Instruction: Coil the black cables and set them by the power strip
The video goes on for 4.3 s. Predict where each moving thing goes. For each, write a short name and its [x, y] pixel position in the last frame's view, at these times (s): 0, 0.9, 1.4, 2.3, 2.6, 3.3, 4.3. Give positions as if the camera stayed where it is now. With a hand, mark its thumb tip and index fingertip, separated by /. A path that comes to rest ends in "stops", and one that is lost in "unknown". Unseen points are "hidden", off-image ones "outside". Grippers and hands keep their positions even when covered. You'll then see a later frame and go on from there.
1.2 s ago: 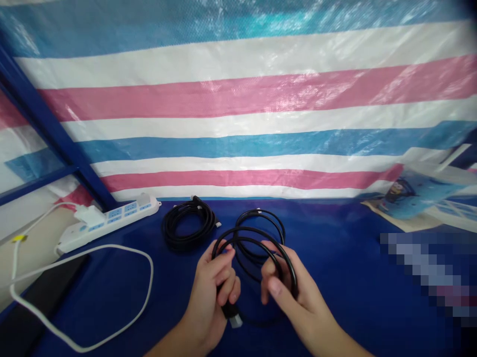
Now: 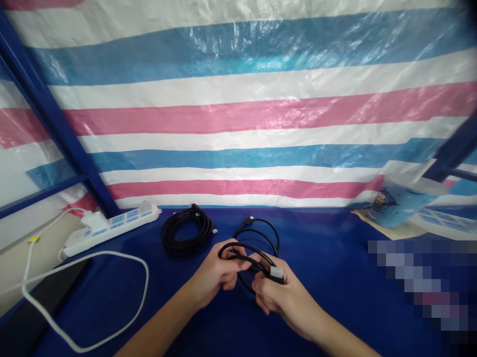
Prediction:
black HDMI cable: [252, 264] [249, 270] [252, 280] [254, 281] [256, 280] [253, 279] [254, 270]
left hand: [248, 265]/[243, 257] [249, 259]/[245, 262] [255, 281]/[252, 278] [244, 278]/[252, 263] [247, 276]/[250, 263] [251, 279]/[258, 276] [241, 256]/[221, 222]
right hand: [253, 285]/[245, 268] [247, 270]/[248, 281] [250, 285]/[249, 291] [260, 291]/[249, 294] [259, 287]/[249, 290] [260, 288]/[248, 292] [255, 260]/[256, 264]

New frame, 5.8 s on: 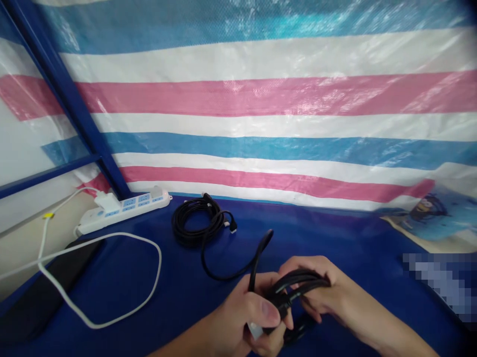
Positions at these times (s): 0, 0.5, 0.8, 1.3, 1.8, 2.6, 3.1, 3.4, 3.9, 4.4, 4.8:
black HDMI cable: [292, 297] [285, 304] [289, 297] [284, 300] [269, 274] [267, 278] [266, 270] [269, 282] [273, 281] [280, 279] [279, 297]
left hand: [274, 320]/[287, 321] [293, 315]/outside [293, 310]/[258, 340] [299, 352]/[255, 340] [274, 271]/[265, 282] [268, 256]/[250, 279] [257, 248]/[252, 268] [267, 260]/[262, 277] [266, 278]/[241, 281] [271, 257]/[259, 286] [281, 293]/[276, 291]
right hand: [297, 292]/[275, 286] [287, 289]/[269, 287] [299, 264]/[294, 238] [296, 281]/[277, 270] [280, 269]/[276, 279] [274, 254]/[270, 263] [273, 262]/[268, 272] [273, 270]/[270, 280] [281, 269]/[276, 277] [289, 259]/[283, 259] [285, 274]/[273, 261]

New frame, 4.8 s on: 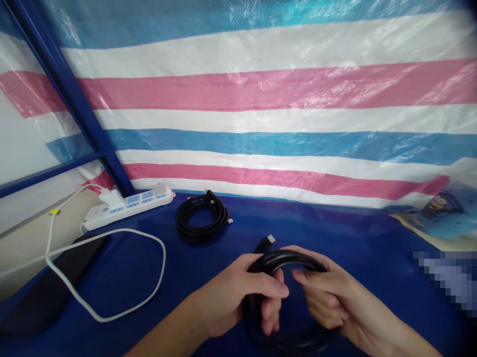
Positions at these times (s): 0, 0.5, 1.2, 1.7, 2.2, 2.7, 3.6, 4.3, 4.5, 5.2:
black HDMI cable: [287, 296] [278, 289] [274, 265] [268, 251] [284, 280] [284, 287] [303, 308] [294, 331] [284, 321] [294, 312]
left hand: [290, 292]/[284, 289] [280, 274]/[277, 275] [236, 224]/[245, 234] [240, 227]/[240, 250] [274, 258]/[272, 261] [292, 287]/[273, 309] [307, 356]/[268, 338] outside outside [285, 351]/[260, 333]
right hand: [292, 272]/[279, 259] [283, 267]/[271, 257] [340, 281]/[277, 248] [289, 265]/[272, 258] [288, 256]/[292, 268] [287, 277]/[270, 268] [300, 315]/[281, 320] [286, 341]/[319, 350] [288, 328]/[298, 338] [299, 325]/[321, 328]

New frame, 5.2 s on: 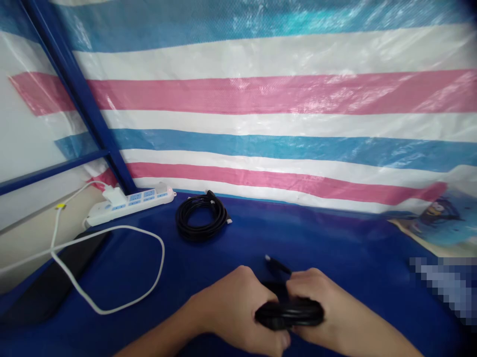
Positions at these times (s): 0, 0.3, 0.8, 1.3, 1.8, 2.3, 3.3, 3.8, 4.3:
black HDMI cable: [288, 309] [298, 335] [294, 302] [281, 296] [278, 297] [280, 294] [197, 192] [204, 206] [203, 206]
left hand: [278, 346]/[253, 328] outside [292, 343]/[251, 344] [287, 305]/[270, 309] [277, 289]/[257, 290] [284, 296]/[265, 304] [205, 202]/[201, 207] [217, 221]/[203, 224] [217, 226]/[204, 228]
right hand: [292, 322]/[313, 325] [299, 347]/[336, 348] [309, 316]/[322, 327] [277, 299]/[305, 327] [282, 292]/[304, 315] [283, 295]/[296, 311] [269, 284]/[256, 248] [268, 283]/[254, 266] [268, 286]/[254, 274]

